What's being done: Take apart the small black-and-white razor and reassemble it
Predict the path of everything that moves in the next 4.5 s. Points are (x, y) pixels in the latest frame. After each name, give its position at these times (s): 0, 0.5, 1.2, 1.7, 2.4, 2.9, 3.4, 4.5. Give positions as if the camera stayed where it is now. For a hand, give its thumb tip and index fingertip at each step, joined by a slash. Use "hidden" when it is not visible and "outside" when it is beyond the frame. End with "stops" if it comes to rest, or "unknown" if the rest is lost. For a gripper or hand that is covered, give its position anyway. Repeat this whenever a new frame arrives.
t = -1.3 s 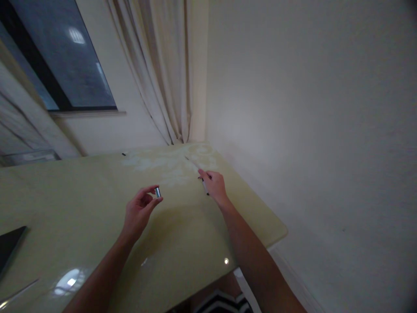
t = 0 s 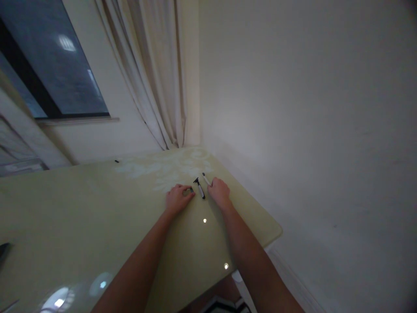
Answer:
black-and-white razor handle: (201, 190) (201, 190) (201, 190) (201, 190) (199, 185) (192, 190) (141, 204) (136, 206)
razor blade cartridge: (192, 190) (191, 190) (191, 189) (191, 189) (193, 191) (134, 215) (130, 212) (124, 211)
razor blade cartridge: (195, 180) (195, 180) (195, 180) (195, 180) (195, 180) (188, 184) (141, 197) (136, 196)
white toothbrush with dark bristles: (209, 183) (208, 187) (209, 187) (209, 187) (202, 187) (202, 187) (202, 187) (144, 204)
left hand: (193, 193)/(190, 188) (193, 192)/(190, 187) (192, 192)/(190, 187) (193, 192)/(190, 188) (194, 193)/(191, 191) (133, 217)/(133, 212) (131, 215)/(131, 210) (142, 213)/(135, 223)
right hand: (211, 186)/(213, 185) (209, 190)/(210, 188) (210, 188)/(210, 186) (211, 189)/(210, 185) (199, 186)/(200, 185) (196, 194)/(193, 190) (143, 210)/(143, 204) (155, 206)/(153, 199)

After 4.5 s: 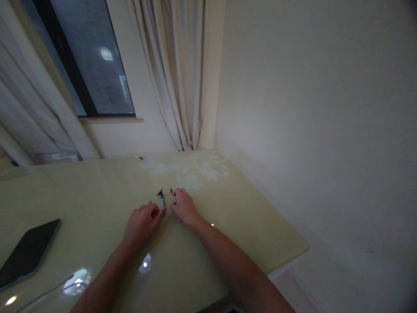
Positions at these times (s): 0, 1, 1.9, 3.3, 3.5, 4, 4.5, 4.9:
black-and-white razor handle: (162, 201) (162, 202) (190, 195) (227, 184) (218, 188) (200, 198) (193, 202) (194, 201)
razor blade cartridge: (150, 203) (150, 203) (150, 203) (150, 203) (150, 203) (166, 201) (182, 205) (182, 204)
razor blade cartridge: (160, 192) (159, 194) (184, 192) (220, 192) stops
left hand: (164, 208)/(157, 217) (166, 205)/(160, 213) (180, 202)/(179, 195) (182, 199)/(180, 191) (149, 207)/(144, 199) (167, 204)/(164, 196) (185, 209)/(181, 199) (184, 210)/(183, 198)
right hand: (175, 203)/(173, 196) (166, 209)/(175, 206) (187, 195)/(184, 204) (235, 169)/(227, 180) (221, 172)/(215, 183) (190, 193)/(191, 199) (183, 203)/(183, 206) (184, 203)/(182, 205)

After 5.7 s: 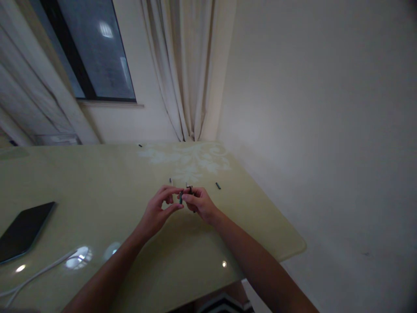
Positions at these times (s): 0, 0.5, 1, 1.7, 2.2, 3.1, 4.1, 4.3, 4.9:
black-and-white razor handle: (191, 192) (191, 193) (190, 193) (196, 192) (189, 202) (191, 194) stops
left hand: (182, 203)/(183, 191) (182, 202)/(182, 191) (182, 202)/(183, 190) (182, 199)/(182, 189) (182, 200)/(185, 203) (178, 200)/(178, 187) (179, 203)/(178, 190) (179, 204)/(178, 191) (176, 199)/(175, 188)
right hand: (182, 197)/(180, 198) (182, 197)/(181, 198) (182, 197)/(181, 198) (183, 195)/(186, 195) (183, 205)/(181, 201) (185, 194)/(183, 197) (182, 195)/(183, 206) (182, 196)/(185, 207) (179, 195)/(176, 199)

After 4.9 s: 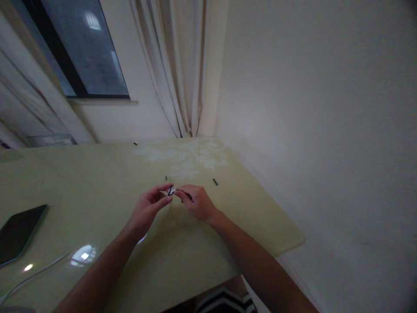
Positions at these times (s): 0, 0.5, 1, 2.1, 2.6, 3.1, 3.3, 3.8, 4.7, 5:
black-and-white razor handle: (184, 194) (183, 196) (183, 195) (228, 171) (225, 174) (223, 181) stops
razor blade cartridge: (169, 192) (168, 193) (168, 191) (221, 164) (217, 171) stops
razor blade cartridge: (215, 182) (215, 182) (215, 182) (215, 182) (215, 182) (212, 182) (209, 184) (173, 190) (180, 196) (183, 198)
white toothbrush with dark bristles: (167, 181) (167, 181) (167, 181) (167, 192) (197, 180) (234, 166) (231, 168) (186, 180) (184, 186) (182, 188)
left hand: (172, 197)/(171, 186) (172, 197)/(171, 187) (173, 197)/(170, 187) (171, 199)/(163, 208) (188, 188)/(183, 197) (215, 184)/(211, 179) (211, 187)/(208, 184) (175, 195)/(169, 187) (180, 199)/(178, 197) (184, 202)/(180, 194)
right hand: (175, 193)/(172, 197) (174, 194)/(171, 198) (174, 193)/(173, 196) (221, 169)/(221, 172) (218, 170)/(221, 177) (225, 159)/(219, 170) (220, 160)/(212, 169) (181, 186)/(181, 193) (181, 193)/(185, 196) (179, 197)/(183, 200)

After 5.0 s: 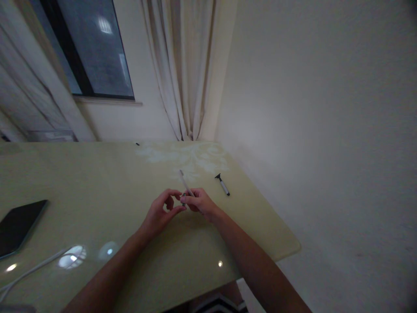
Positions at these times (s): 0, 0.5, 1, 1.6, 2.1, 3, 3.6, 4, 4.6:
razor blade cartridge: (183, 200) (171, 187) (170, 189) (168, 188) (166, 186) (168, 187) (169, 189) (168, 188) (165, 186)
left hand: (184, 204)/(181, 196) (173, 192)/(170, 183) (172, 192)/(169, 183) (170, 192)/(168, 183) (169, 191)/(166, 181) (171, 192)/(168, 183) (171, 192)/(169, 183) (171, 192)/(168, 183) (169, 191)/(165, 182)
right hand: (180, 199)/(183, 202) (184, 189)/(179, 195) (185, 191)/(179, 185) (186, 189)/(181, 185) (182, 194)/(177, 191) (185, 189)/(182, 187) (183, 192)/(180, 190) stops

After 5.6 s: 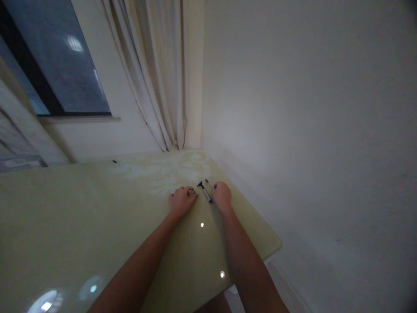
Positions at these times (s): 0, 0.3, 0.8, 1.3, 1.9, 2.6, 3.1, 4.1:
black-and-white razor handle: (207, 194) (207, 194) (204, 187) (173, 195) (139, 207) (138, 207) (139, 207) (152, 210)
razor blade cartridge: (199, 183) (199, 183) (200, 183) (167, 190) (136, 195) (134, 195) (135, 195) (145, 205)
razor blade cartridge: (194, 192) (193, 193) (174, 204) (129, 209) (122, 209) stops
white toothbrush with dark bristles: (212, 189) (213, 189) (207, 190) (207, 190) (207, 190) (156, 200) (146, 203) (145, 198)
left hand: (196, 193)/(193, 189) (195, 196)/(191, 189) (176, 206)/(174, 202) (130, 210)/(128, 207) (123, 212)/(123, 205) (142, 213)/(133, 222) (142, 214)/(134, 222) (142, 210)/(145, 201)
right hand: (216, 188)/(214, 188) (217, 189)/(214, 189) (208, 186)/(209, 188) (175, 199)/(174, 196) (151, 198)/(154, 195) (163, 202)/(160, 197) (147, 205)/(149, 200) (144, 214)/(143, 223)

